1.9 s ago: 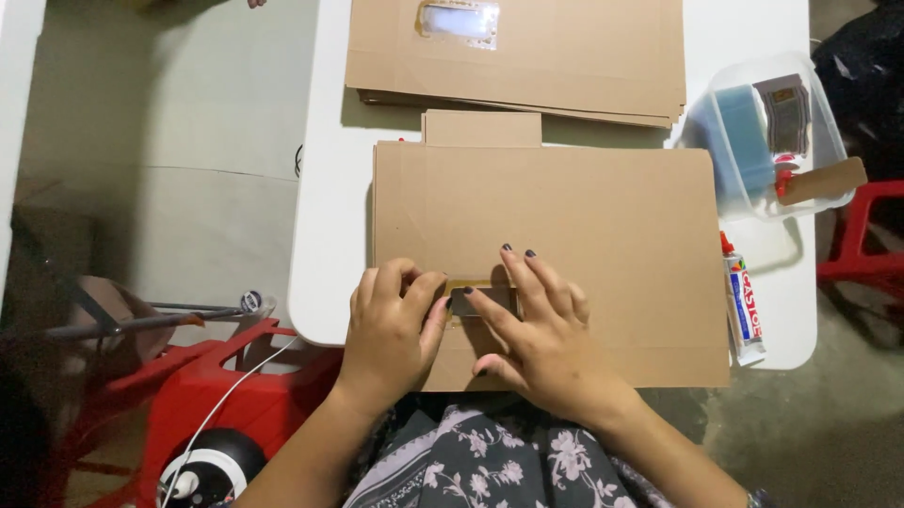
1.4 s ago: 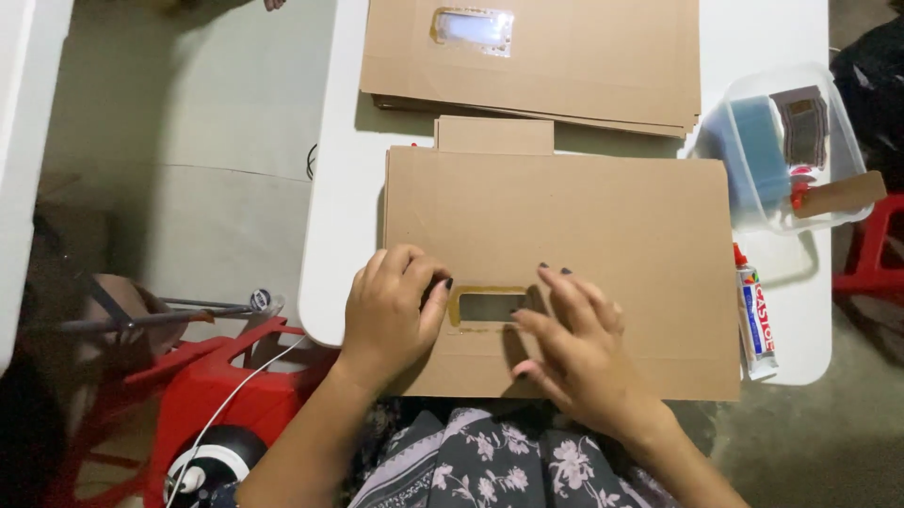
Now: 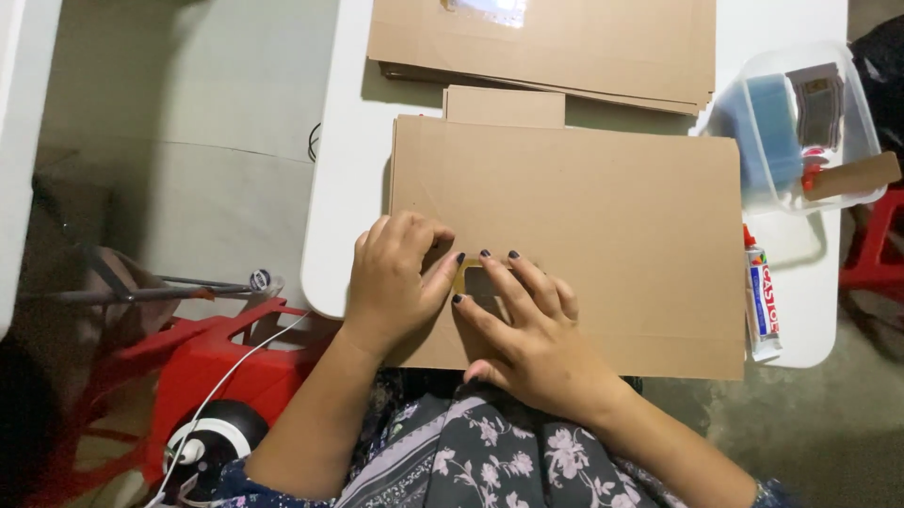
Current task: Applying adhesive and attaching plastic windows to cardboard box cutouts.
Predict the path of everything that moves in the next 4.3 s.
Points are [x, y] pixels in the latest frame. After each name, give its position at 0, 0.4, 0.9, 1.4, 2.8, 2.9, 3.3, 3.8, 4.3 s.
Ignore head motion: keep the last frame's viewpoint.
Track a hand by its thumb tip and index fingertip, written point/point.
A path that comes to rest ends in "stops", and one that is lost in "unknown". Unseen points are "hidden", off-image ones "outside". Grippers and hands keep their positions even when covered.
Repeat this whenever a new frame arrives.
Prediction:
brown cardboard box cutout: [568, 246] [565, 247] [568, 246] [569, 246] [568, 242] [567, 243] [561, 247] [580, 246] [615, 232]
left hand: [453, 256]/[446, 244] [453, 257]/[446, 243] [454, 257]/[447, 243] [452, 257]/[449, 245] [459, 286]/[481, 239] [458, 287]/[481, 239] [432, 280]/[438, 225] [428, 274]/[392, 204] [396, 263]/[384, 203]
right hand: [459, 375]/[462, 305] [480, 375]/[479, 309] [486, 365]/[482, 306] [544, 358]/[545, 313] [571, 295]/[566, 283] [569, 296]/[566, 280] [655, 254]/[676, 219] [704, 290]/[758, 247] [784, 280]/[822, 241]

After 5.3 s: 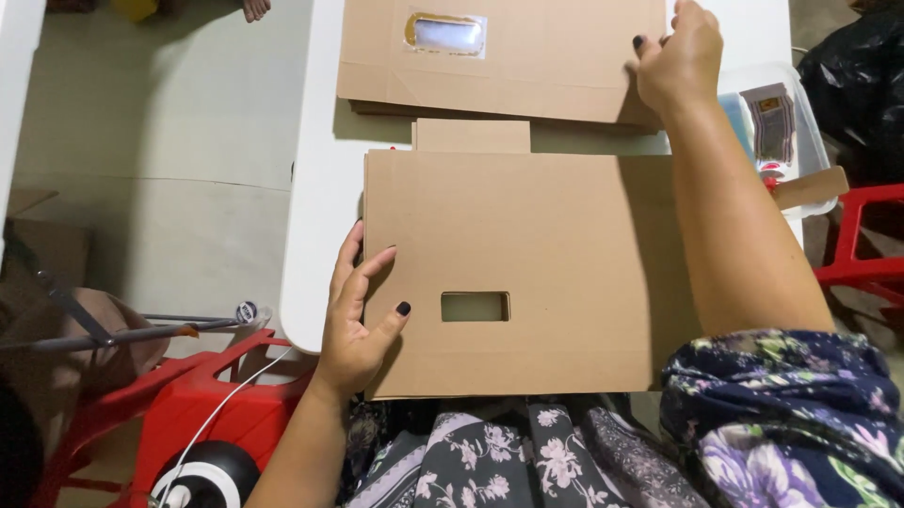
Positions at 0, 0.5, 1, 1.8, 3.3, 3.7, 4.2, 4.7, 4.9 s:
brown cardboard box cutout: [501, 31] [495, 88] stops
glue tube with red nozzle: [727, 308] [727, 308] [725, 298] [660, 320] [572, 360] [593, 371] [599, 284] [493, 317] [485, 316]
left hand: [402, 306]/[394, 255] [416, 314]/[406, 252] [420, 318]/[404, 255] [464, 286]/[476, 248] [556, 344]/[557, 314] [550, 326]/[564, 325] [454, 343]/[434, 258] stops
right hand: [647, 38]/[670, 15] [756, 273]/[756, 265] [730, 302]/[746, 285] [688, 318]/[696, 293] [578, 377]/[569, 327] [582, 357]/[584, 322] [614, 296]/[608, 281] [485, 329]/[482, 308] [479, 329]/[476, 309]

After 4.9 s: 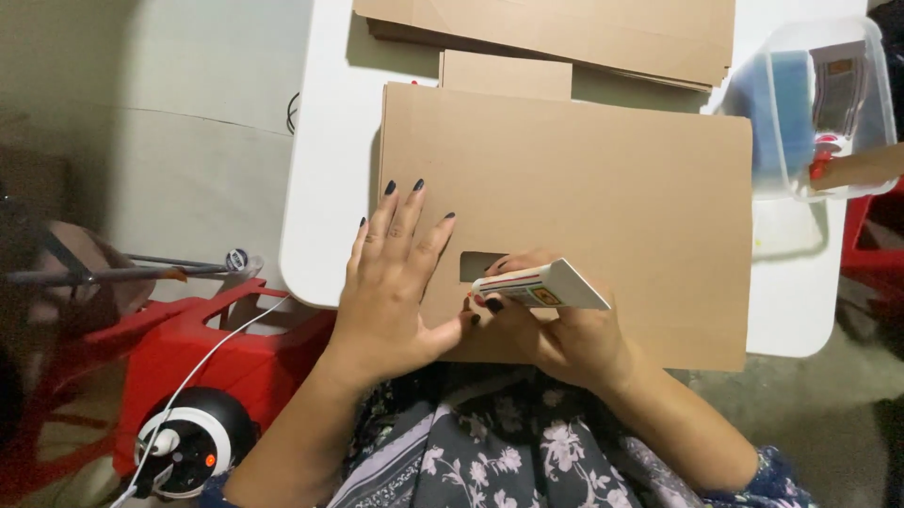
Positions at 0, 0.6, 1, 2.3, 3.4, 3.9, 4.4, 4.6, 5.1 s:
glue tube with red nozzle: [538, 286] [539, 288] [561, 289] [536, 288] [504, 240] [527, 229] [562, 233] [580, 235] [618, 249]
right hand: [504, 299]/[502, 276] [505, 300]/[497, 279] [525, 300]/[517, 281] [504, 300]/[496, 278] [481, 257]/[470, 230] [498, 245]/[490, 227] [529, 246]/[525, 226] [542, 247]/[539, 223] [573, 258]/[568, 241]

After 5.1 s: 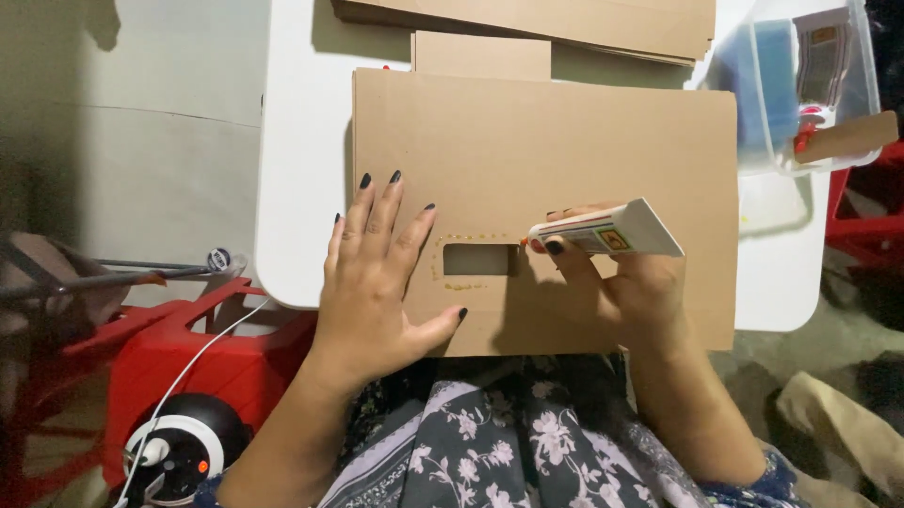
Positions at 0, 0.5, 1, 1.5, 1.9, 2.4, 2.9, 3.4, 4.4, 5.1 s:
brown cardboard box cutout: [544, 214] [544, 214] [544, 213] [545, 213] [544, 212] [544, 212] [543, 211] [541, 214] [547, 218] [565, 226]
glue tube with red nozzle: [606, 233] [612, 268] [579, 287] [591, 282] [607, 282] [671, 261] [633, 246] [489, 278] [586, 238] [636, 376]
left hand: [457, 311]/[435, 211] [457, 310]/[435, 211] [459, 310]/[434, 209] [458, 311]/[434, 210] [458, 310]/[436, 209] [458, 311]/[434, 210] [457, 312]/[433, 209] [462, 304]/[433, 212] [472, 333]/[428, 212] [569, 327]/[577, 327]
right hand: [560, 244]/[555, 227] [568, 280]/[565, 255] [539, 299]/[536, 271] [556, 297]/[552, 266] [568, 297]/[570, 263] [618, 274]/[632, 245] [589, 270]/[592, 243] [465, 293]/[454, 270] [580, 247]/[566, 238] [662, 346]/[606, 329]

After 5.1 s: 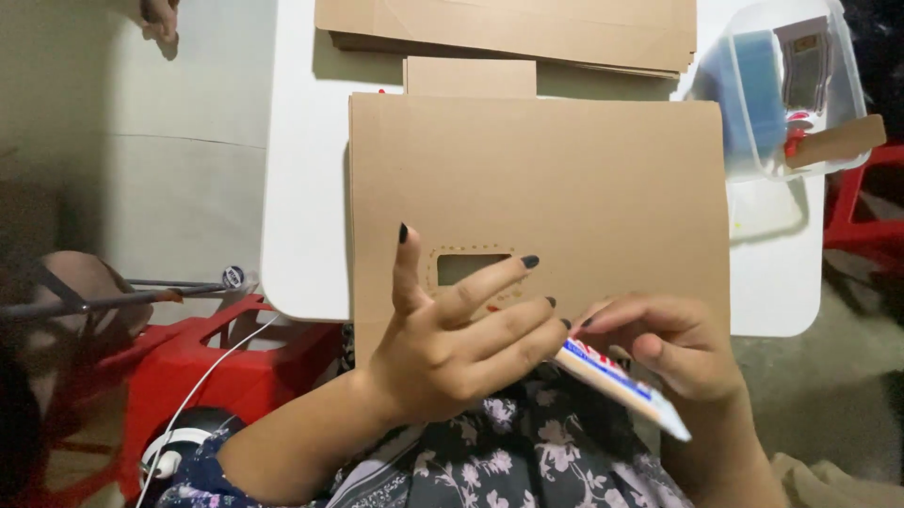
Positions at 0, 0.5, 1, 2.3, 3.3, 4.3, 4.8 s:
glue tube with red nozzle: [600, 371] [737, 267] [755, 257] [757, 266] stops
clear plastic window piece: hidden hidden hidden [765, 93] [518, 247] [469, 275] [471, 274]
left hand: [544, 328]/[556, 329] [436, 264]/[441, 216] [402, 255]/[414, 220] [411, 259]/[418, 217] [465, 248]/[483, 222] [412, 276]/[410, 251] [429, 285]/[430, 262]
right hand: [643, 347]/[591, 333] [718, 281]/[746, 242] [745, 266]/[764, 239] [795, 93]/[788, 83] [561, 255]/[549, 224] [509, 256]/[498, 243] [517, 252]/[508, 236]

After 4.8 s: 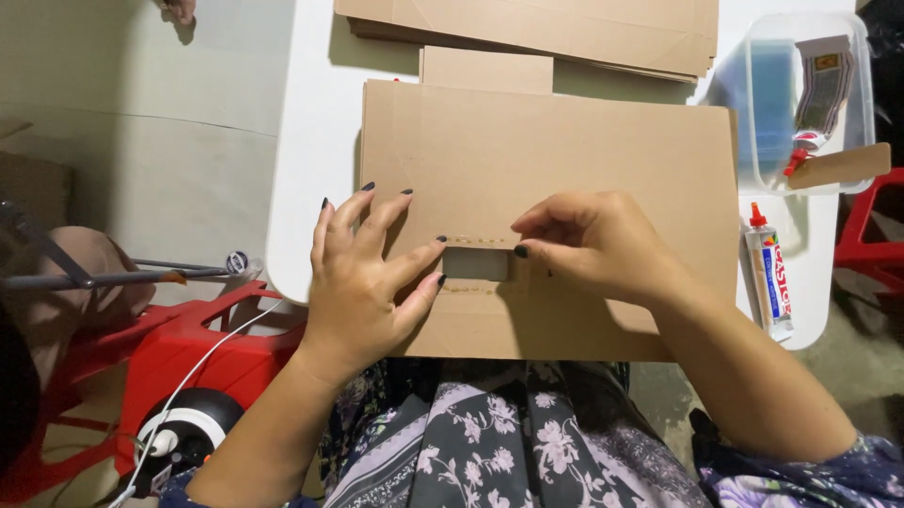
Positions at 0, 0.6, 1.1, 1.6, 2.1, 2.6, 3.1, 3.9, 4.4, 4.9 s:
left hand: [437, 274]/[439, 251] [437, 272]/[439, 249] [437, 271]/[439, 248] [437, 271]/[438, 246] [436, 266]/[438, 246] [436, 267]/[438, 247] [436, 268]/[438, 246] [435, 268]/[437, 246] [422, 243]/[431, 238] [424, 226]/[422, 224]
right hand: [528, 247]/[520, 230] [536, 321]/[537, 290] [524, 337]/[527, 282] [509, 320]/[525, 251] [487, 363]/[487, 291] [512, 352]/[510, 286] [527, 356]/[525, 291] [517, 328]/[529, 255] [516, 321]/[528, 249] [518, 321]/[528, 250]

